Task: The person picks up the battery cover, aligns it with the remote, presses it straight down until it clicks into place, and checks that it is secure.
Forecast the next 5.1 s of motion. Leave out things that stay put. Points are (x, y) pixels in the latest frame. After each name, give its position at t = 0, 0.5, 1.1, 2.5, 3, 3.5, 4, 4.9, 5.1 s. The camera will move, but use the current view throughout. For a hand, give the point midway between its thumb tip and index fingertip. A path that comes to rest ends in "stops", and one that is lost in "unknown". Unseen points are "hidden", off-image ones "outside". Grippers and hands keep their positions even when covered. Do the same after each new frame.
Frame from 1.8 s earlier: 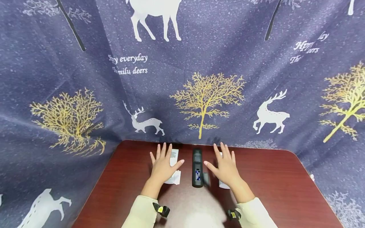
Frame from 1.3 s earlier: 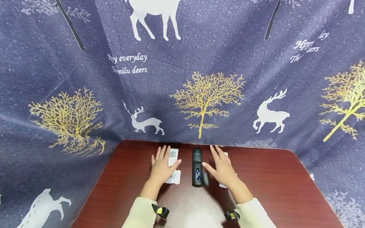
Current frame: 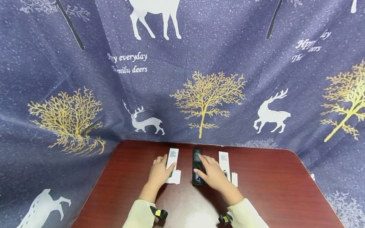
left hand: (169, 159) (169, 162) (169, 166) (169, 170) stops
right hand: (196, 163) (192, 168) (188, 172) (180, 175) (178, 176) (178, 177) stops

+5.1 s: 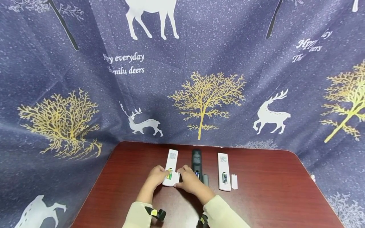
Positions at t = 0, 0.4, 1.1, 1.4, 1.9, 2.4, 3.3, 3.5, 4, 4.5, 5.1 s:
white remote control: (171, 167) (171, 167) (170, 167) (170, 166) (171, 163) (175, 162) (183, 161) (185, 160) (188, 160) stops
white battery cover: (176, 179) (176, 178) (177, 177) (177, 177) (180, 174) (184, 170) (191, 168) (193, 168) (196, 166) (199, 163) (197, 161)
left hand: (166, 174) (165, 173) (166, 173) (166, 171) (167, 169) (172, 168) (179, 167) (181, 167) (184, 165) stops
right hand: (175, 182) (175, 181) (176, 177) (176, 175) (180, 172) (184, 167) (191, 164) (193, 164) (197, 163) (200, 160) (197, 158)

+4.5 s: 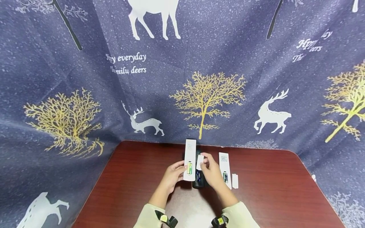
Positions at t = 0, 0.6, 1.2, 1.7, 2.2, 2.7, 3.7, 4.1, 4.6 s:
white battery cover: (200, 162) (198, 160) (193, 164) (191, 166) stops
right hand: (200, 159) (198, 157) (193, 161) (191, 163) (191, 164) (191, 164) (196, 158) stops

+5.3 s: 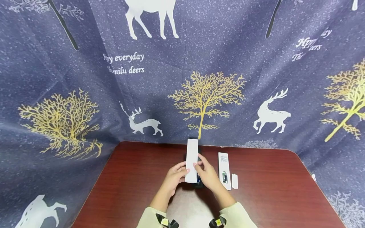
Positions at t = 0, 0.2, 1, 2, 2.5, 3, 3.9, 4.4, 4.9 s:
white remote control: (192, 161) (192, 161) (192, 162) (192, 161) (192, 162) (191, 161) (188, 161) (186, 161) (183, 162)
white battery cover: (192, 169) (192, 170) (192, 170) (191, 170) (191, 170) (191, 170) (188, 170) (185, 170) (183, 171)
left hand: (188, 167) (188, 167) (188, 168) (188, 168) (188, 167) (187, 167) (184, 166) (182, 166) (179, 167)
right hand: (195, 159) (195, 159) (195, 160) (195, 160) (195, 160) (195, 160) (192, 161) (189, 163) (186, 165)

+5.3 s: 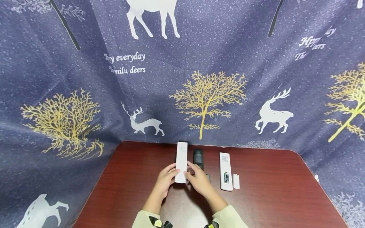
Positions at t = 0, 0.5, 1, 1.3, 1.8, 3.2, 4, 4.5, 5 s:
white remote control: (181, 162) (179, 163) (177, 164) (176, 165) (175, 166) stops
white battery cover: (181, 172) (179, 172) (177, 173) (176, 174) (175, 175) stops
left hand: (178, 168) (176, 168) (174, 169) (173, 169) (173, 170) (172, 172) stops
right hand: (185, 167) (182, 169) (179, 171) (178, 171) (177, 173) stops

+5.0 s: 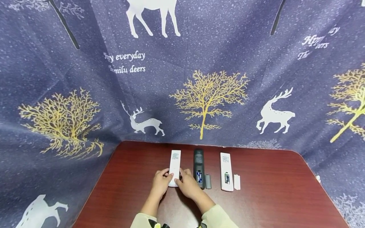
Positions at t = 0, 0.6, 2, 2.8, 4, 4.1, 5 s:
left hand: (170, 172) (169, 171) (175, 169) (183, 172) (191, 177) stops
right hand: (177, 175) (177, 174) (186, 167) (196, 166) (207, 173) (207, 174) (205, 176)

